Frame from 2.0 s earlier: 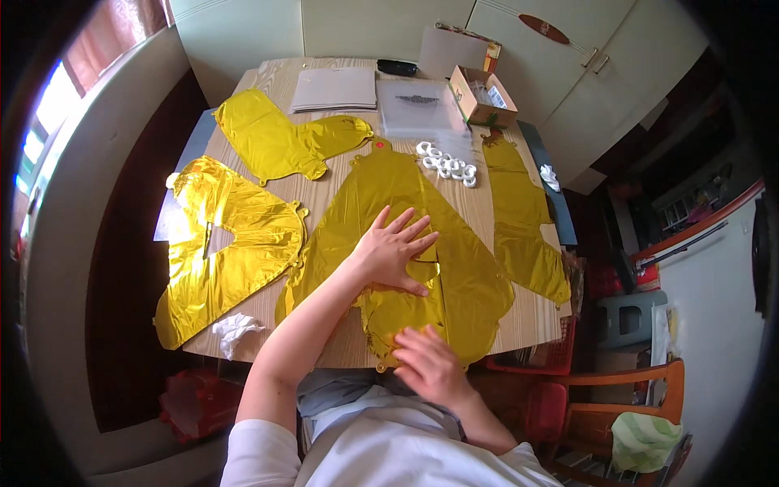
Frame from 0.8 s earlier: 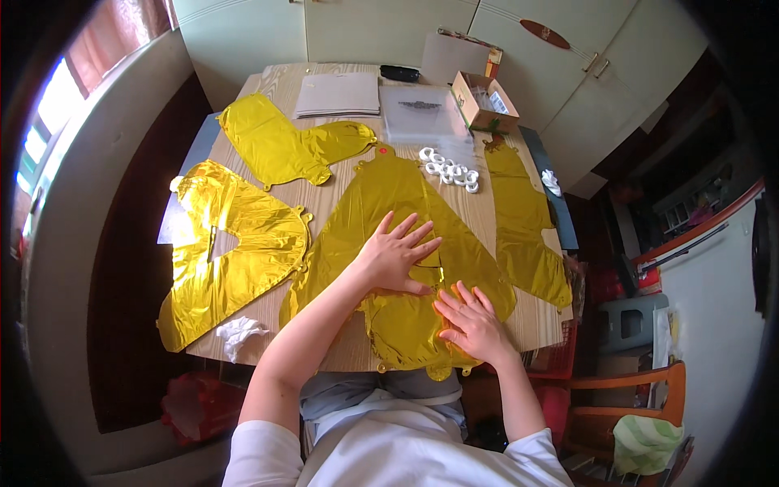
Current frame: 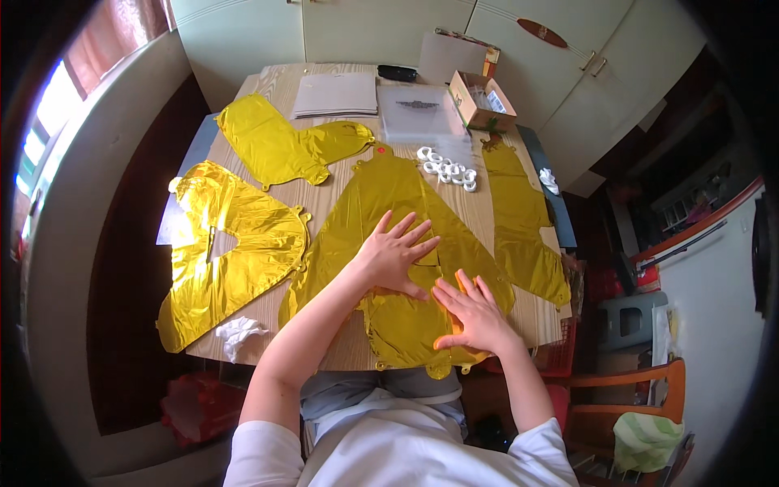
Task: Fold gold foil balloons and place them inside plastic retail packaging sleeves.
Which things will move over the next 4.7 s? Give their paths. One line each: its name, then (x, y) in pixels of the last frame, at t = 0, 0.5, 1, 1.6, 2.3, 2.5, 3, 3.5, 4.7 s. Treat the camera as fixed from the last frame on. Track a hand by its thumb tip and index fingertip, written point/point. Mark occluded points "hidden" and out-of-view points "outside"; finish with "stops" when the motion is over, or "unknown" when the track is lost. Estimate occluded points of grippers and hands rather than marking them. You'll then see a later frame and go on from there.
right hand: (436, 347)/(435, 287) (440, 359)/(439, 298) (469, 364)/(471, 343) (472, 339)/(482, 338) (399, 363)/(402, 351) (409, 370)/(407, 354) (440, 339)/(437, 310) (439, 349)/(432, 279) (449, 372)/(446, 362)

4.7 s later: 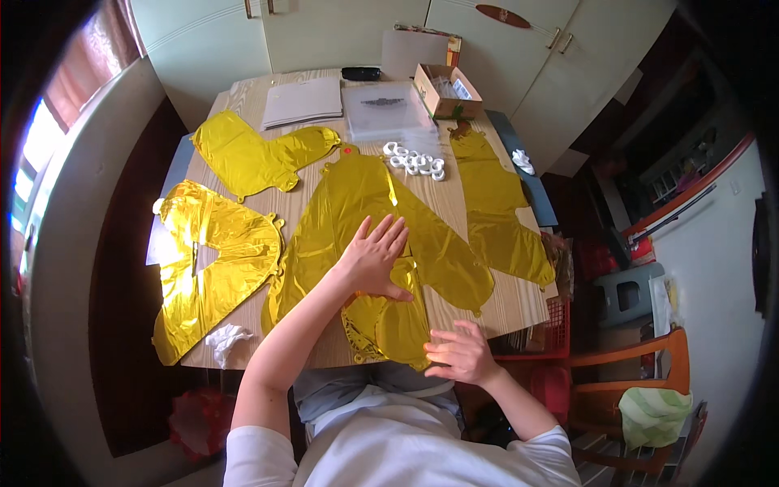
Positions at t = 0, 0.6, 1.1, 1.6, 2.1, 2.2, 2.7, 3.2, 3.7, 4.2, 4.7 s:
right hand: (433, 361)/(430, 352) (422, 292)/(419, 259) (423, 296)/(420, 262) (432, 299)/(434, 269) (459, 291)/(485, 262) (462, 293)/(484, 264) (401, 311)/(401, 289) (365, 339)/(356, 321) (425, 277)/(408, 263) (423, 287)/(407, 278) (420, 287)/(412, 275)

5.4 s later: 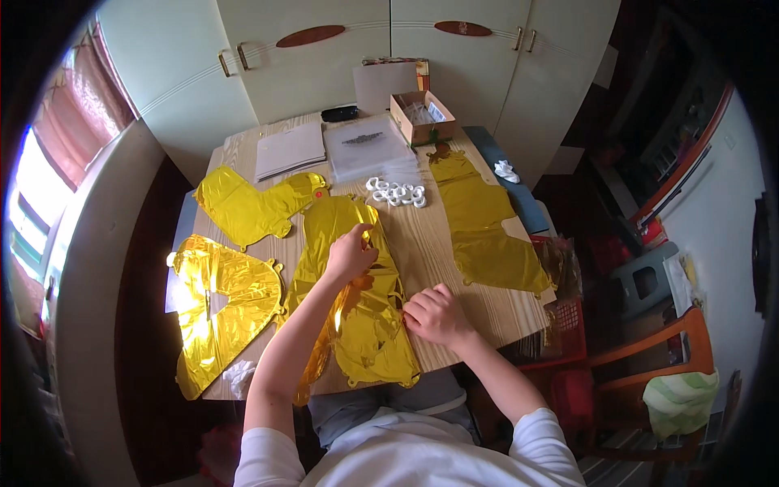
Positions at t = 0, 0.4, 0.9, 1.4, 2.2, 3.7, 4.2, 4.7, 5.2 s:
left hand: (373, 252)/(368, 225) (374, 258)/(369, 229) (397, 281)/(402, 247) (397, 289)/(395, 251) (396, 275)/(381, 221) (397, 273)/(377, 213) (389, 244)/(369, 200) (381, 215)/(353, 184) (322, 289)/(308, 258)
right hand: (406, 312)/(412, 312) (413, 314)/(417, 314) (419, 309)/(402, 298) (420, 311)/(405, 304) (425, 312)/(409, 310) (431, 321)/(420, 313) (431, 321)/(420, 315) (431, 320)/(421, 315) (403, 272)/(399, 251)

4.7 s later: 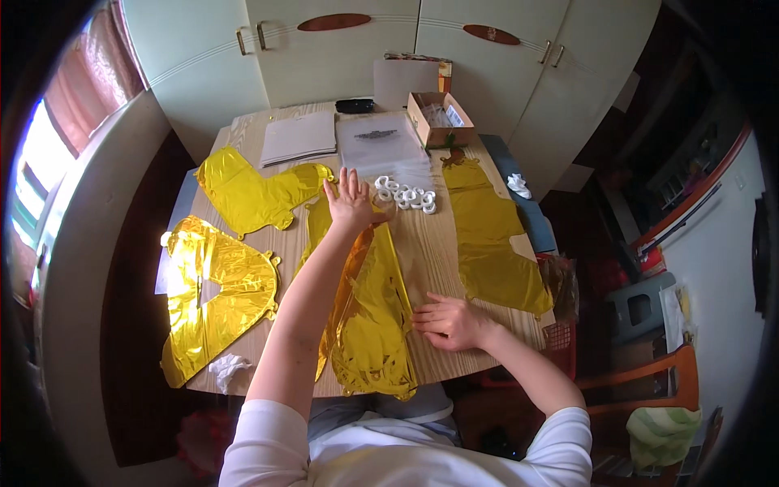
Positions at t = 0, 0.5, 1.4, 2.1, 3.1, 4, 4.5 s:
large gold foil balloon: (364, 285) (354, 288) (359, 286) (362, 289) (357, 291) (363, 302) (366, 300)
left hand: (386, 216)/(361, 180) (318, 287)/(306, 253) (343, 307)/(331, 272) (347, 305)/(337, 266) (316, 322)/(299, 290) (382, 392)/(373, 388) (382, 360)/(368, 336)
right hand: (427, 331)/(418, 325) (404, 278)/(402, 256) (386, 277)/(390, 245) (381, 284)/(383, 249) unknown

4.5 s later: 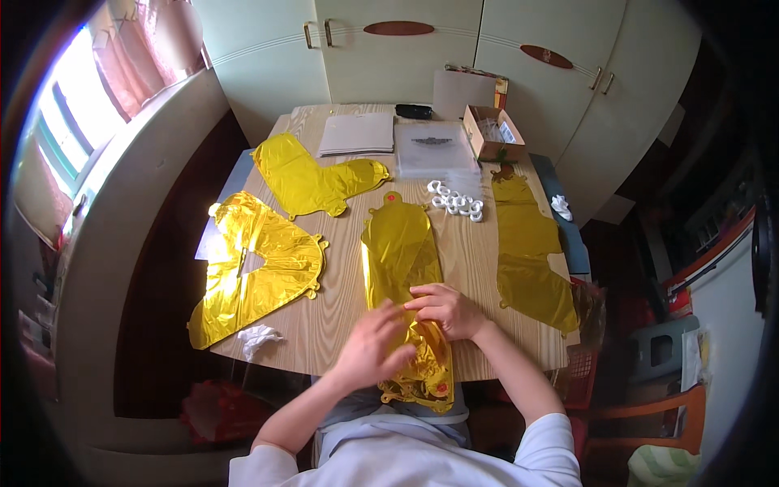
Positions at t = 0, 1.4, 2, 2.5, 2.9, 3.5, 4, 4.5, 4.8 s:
left hand: (413, 351)/(403, 327) (385, 333)/(383, 269) (378, 340)/(383, 267) (384, 332)/(381, 266) (398, 316)/(388, 262) (385, 296)/(368, 235) (378, 299)/(365, 231) (384, 297)/(368, 230) (385, 277)/(365, 226)
right hand: (421, 326)/(420, 317) (423, 327)/(421, 321) (398, 357)/(382, 346) (398, 357)/(379, 353) (398, 357)/(378, 353) (398, 357)/(379, 353) (396, 357)/(374, 347) (395, 360)/(375, 349) (397, 370)/(375, 358)

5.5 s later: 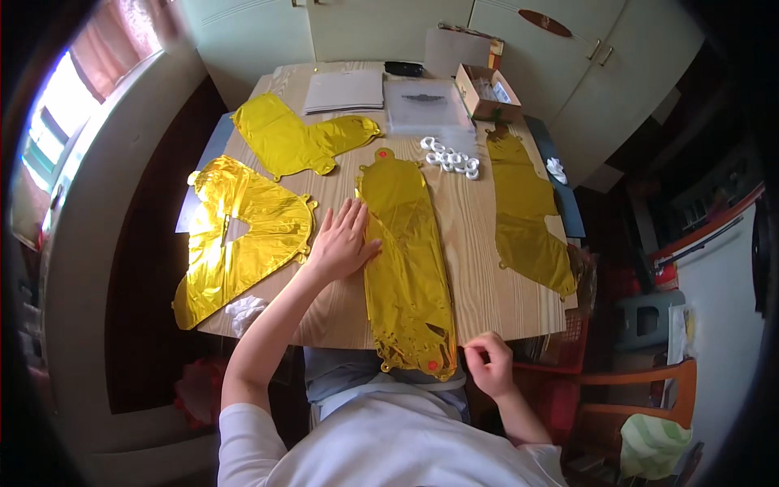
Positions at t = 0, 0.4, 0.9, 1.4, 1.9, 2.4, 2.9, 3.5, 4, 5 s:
large gold foil balloon: (405, 257) (402, 258) (406, 258) (408, 259) (404, 251) (403, 249) (402, 250) (388, 252) stops
grey cardboard backing card: (344, 90) (344, 90) (344, 90) (344, 90) (344, 90) (344, 90) (344, 90) (344, 90) (343, 93) (357, 76)
right hand: (467, 346)/(468, 348) (453, 362)/(446, 371) (452, 358)/(457, 373) (454, 359)/(459, 374) (473, 356)/(468, 362) (417, 229)/(418, 201) (414, 237)/(418, 202) (412, 239)/(418, 201) (411, 238)/(417, 201) (414, 229)/(419, 198)

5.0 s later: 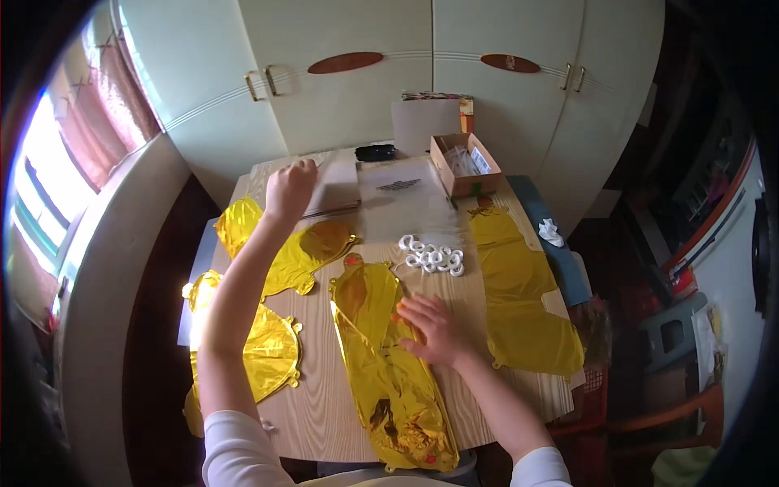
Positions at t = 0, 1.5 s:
grey cardboard backing card: (319, 183) (377, 347)
left hand: (308, 175)/(305, 174) (376, 376)/(378, 345)
right hand: (399, 341)/(402, 306) (415, 340)/(414, 313)

